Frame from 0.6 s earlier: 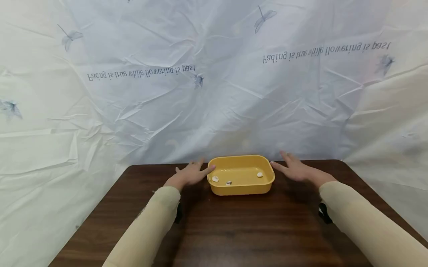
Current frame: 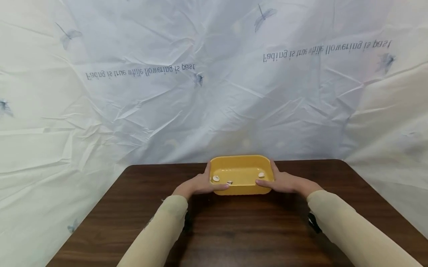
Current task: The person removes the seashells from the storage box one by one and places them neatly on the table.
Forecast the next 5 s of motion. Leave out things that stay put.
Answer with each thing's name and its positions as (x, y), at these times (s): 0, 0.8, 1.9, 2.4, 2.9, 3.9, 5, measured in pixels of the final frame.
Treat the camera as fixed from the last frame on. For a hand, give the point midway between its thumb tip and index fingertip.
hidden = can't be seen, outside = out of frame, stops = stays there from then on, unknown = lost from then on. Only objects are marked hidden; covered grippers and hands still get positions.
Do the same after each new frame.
white scallop seashell: (216, 178) (216, 178) (216, 178) (216, 178) (214, 180) (220, 170) (216, 240)
right hand: (268, 171) (266, 174) (224, 171) (216, 177) (215, 184) (220, 175) (215, 244)

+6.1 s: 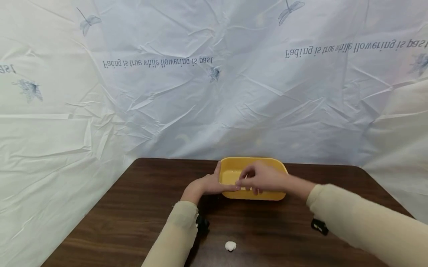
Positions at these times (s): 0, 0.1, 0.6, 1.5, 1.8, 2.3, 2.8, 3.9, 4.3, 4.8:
small white seashell: hidden hidden hidden hidden hidden hidden (256, 175) (250, 203) (253, 216) (255, 223)
right hand: (239, 189) (243, 178) (249, 184) (256, 191) (260, 192) (260, 190) (258, 179) (251, 208) (254, 221) (256, 229)

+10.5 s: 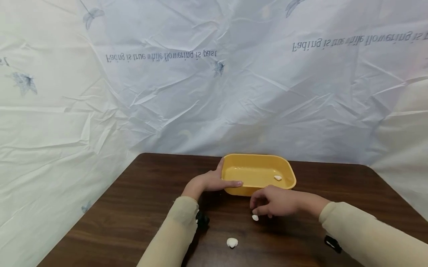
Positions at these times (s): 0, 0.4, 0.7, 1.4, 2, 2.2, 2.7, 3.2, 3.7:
right hand: (254, 215) (252, 197) (256, 184) (264, 180) (266, 180) (267, 180) (266, 182) (266, 182) (267, 178)

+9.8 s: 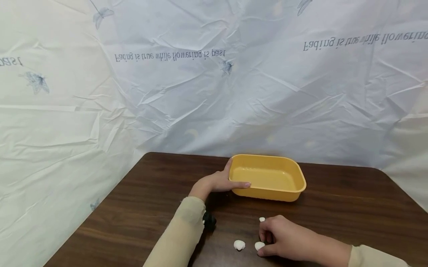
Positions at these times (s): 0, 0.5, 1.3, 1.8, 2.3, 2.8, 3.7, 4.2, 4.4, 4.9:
small white seashell: (262, 220) (263, 221) (270, 240) (277, 249) stops
white scallop seashell: hidden hidden hidden hidden hidden hidden (267, 185) (271, 172) (274, 172) (291, 221)
right hand: (263, 253) (267, 226) (271, 246) (277, 251) (275, 183) (275, 189) (267, 188) (269, 175) (271, 175) (289, 227)

